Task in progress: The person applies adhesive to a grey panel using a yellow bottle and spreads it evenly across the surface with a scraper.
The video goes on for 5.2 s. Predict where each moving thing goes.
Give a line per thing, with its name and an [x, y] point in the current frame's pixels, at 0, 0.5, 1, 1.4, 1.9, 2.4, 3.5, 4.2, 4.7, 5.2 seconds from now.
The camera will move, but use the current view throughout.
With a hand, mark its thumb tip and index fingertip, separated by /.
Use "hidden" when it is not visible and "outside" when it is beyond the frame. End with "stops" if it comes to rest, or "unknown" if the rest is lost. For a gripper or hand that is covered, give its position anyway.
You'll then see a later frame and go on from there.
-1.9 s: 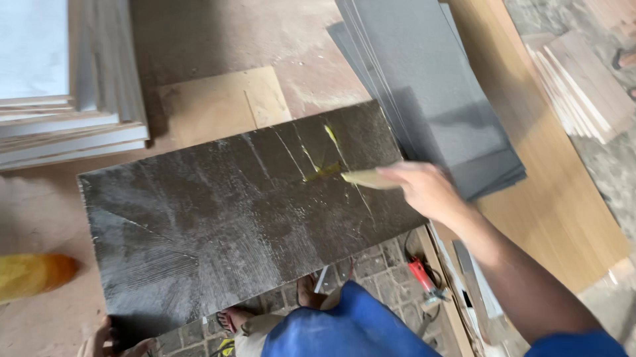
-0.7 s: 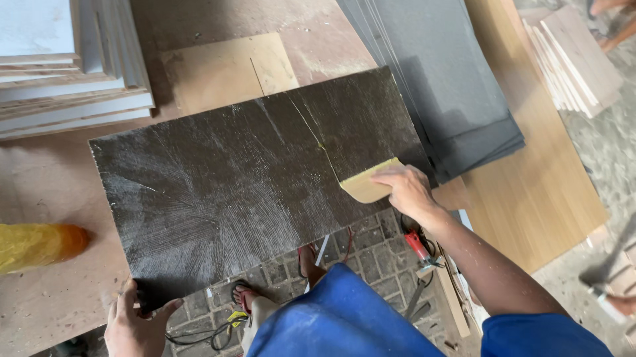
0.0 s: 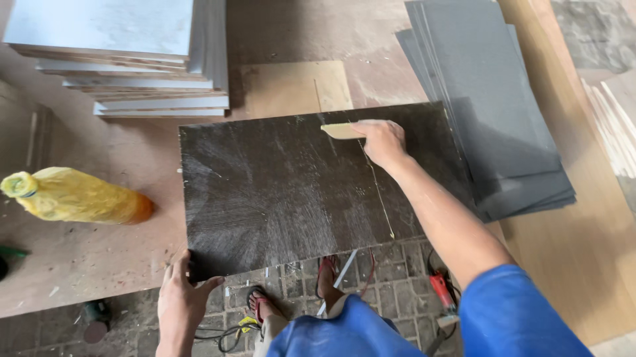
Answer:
dark grey laminate panel: [323, 185] [321, 183] [306, 190] [305, 190] [312, 183] [300, 186] [302, 188] [293, 193] [290, 191] [295, 190]
tan glue scraper: [346, 131] [338, 124] [371, 218] [365, 240] [297, 123] [319, 179] [250, 128] [280, 278] [196, 136] [201, 134]
left hand: [221, 279]/[187, 253] [222, 277]/[186, 251] [221, 278]/[184, 252] [218, 281]/[185, 255] [216, 278]/[185, 252] [216, 278]/[185, 253] [213, 281]/[185, 254] [213, 285]/[185, 256] [201, 291]/[178, 254] [198, 283]/[180, 253]
right hand: [372, 139]/[352, 125] [356, 132]/[342, 120] [395, 232]/[374, 214] [389, 248]/[380, 239] [322, 128]/[303, 116] [340, 189]/[323, 176] [275, 136]/[257, 126] [301, 294]/[285, 274] [224, 142]/[202, 130] [223, 141]/[207, 132]

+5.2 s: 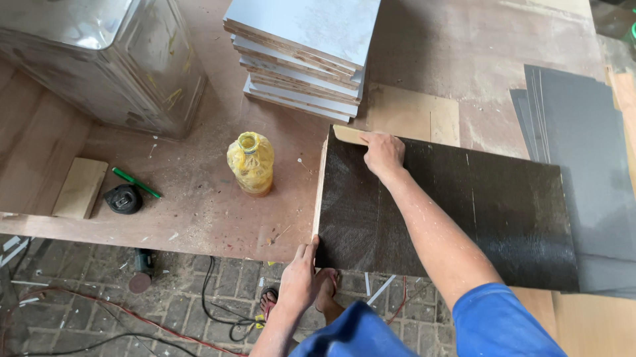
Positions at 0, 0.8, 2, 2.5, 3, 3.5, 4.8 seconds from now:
tan glue scraper: [355, 136] [370, 229] [343, 239] [349, 291] [385, 168] [400, 141] [474, 231]
left hand: [330, 270]/[316, 237] [315, 283]/[317, 239] [304, 276]/[292, 247] [271, 272]/[269, 257] [326, 275]/[315, 243] [325, 273]/[316, 244] [328, 275]/[319, 248]
right hand: [374, 148]/[360, 135] [388, 250]/[387, 250] [364, 252]/[346, 241] [367, 308]/[366, 309] [386, 185]/[389, 167] [410, 161]/[404, 144] [484, 246]/[483, 248]

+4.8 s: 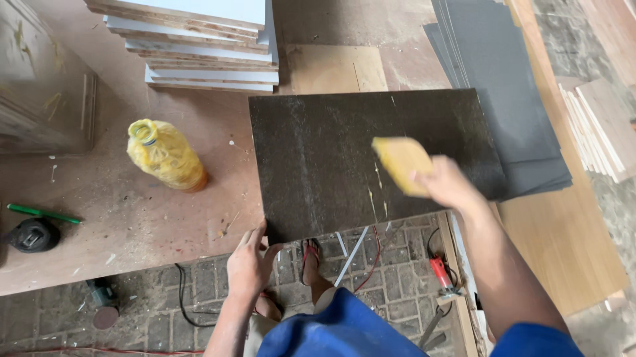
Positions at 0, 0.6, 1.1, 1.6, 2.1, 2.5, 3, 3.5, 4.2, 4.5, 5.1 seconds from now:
dark grey laminate panel: [376, 159] [389, 152] [382, 154] [377, 157] [387, 156] [391, 150] [393, 152] [392, 162] [393, 156] stops
tan glue scraper: [404, 165] [404, 92] [372, 138] [382, 218] [460, 146] [396, 110] [417, 128] [436, 206] [482, 92] [478, 101] [479, 142]
left hand: [280, 246]/[266, 223] [280, 246]/[264, 222] [279, 246]/[264, 223] [281, 244]/[265, 223] [290, 249]/[267, 219] [288, 244]/[259, 221] [288, 243]/[261, 221] [295, 242]/[269, 221] [285, 245]/[260, 223] stops
right hand: [415, 176]/[416, 178] [412, 108]/[410, 105] [395, 145]/[376, 137] [404, 228]/[384, 214] [467, 155]/[471, 157] [415, 132]/[403, 129] [433, 137]/[417, 127] [461, 214]/[436, 205] [490, 114]/[485, 108] [491, 118]/[480, 107] [501, 151]/[481, 140]

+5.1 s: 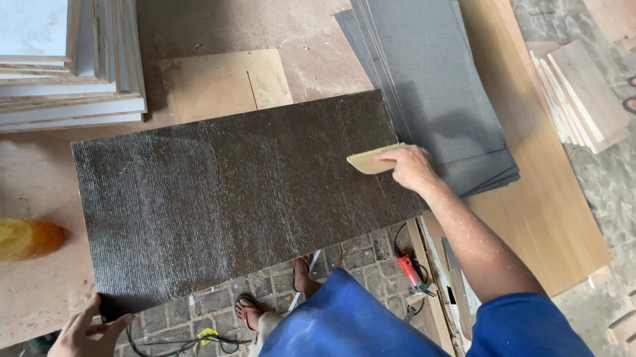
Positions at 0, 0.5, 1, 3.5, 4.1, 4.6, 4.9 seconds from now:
dark grey laminate panel: [248, 198] [242, 197] [247, 196] outside hidden hidden hidden
tan glue scraper: [375, 160] [394, 215] [440, 238] hidden hidden hidden hidden
left hand: [130, 318]/[100, 295] [131, 314]/[100, 296] [133, 312]/[102, 290] outside unknown
right hand: [399, 168]/[376, 157] [426, 226]/[396, 213] [459, 250]/[462, 255] unknown

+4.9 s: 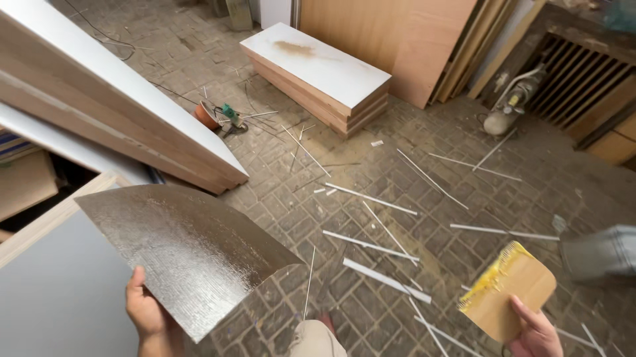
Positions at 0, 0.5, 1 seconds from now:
dark grey laminate panel: [189, 248] [214, 65] outside
tan glue scraper: [508, 292] [420, 132] [358, 35]
left hand: [137, 271]/[157, 253] [179, 66]/[187, 62] outside
right hand: [514, 299]/[510, 280] [422, 131]/[422, 131] [358, 32]/[357, 36]

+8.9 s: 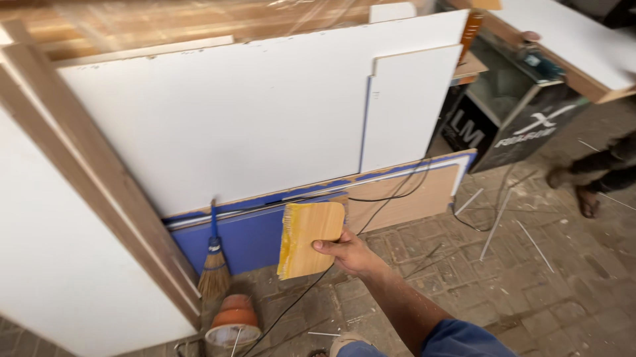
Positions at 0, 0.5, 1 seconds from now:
tan glue scraper: [311, 238] [216, 241] outside
right hand: [313, 246]/[310, 222] [224, 256]/[215, 232] outside

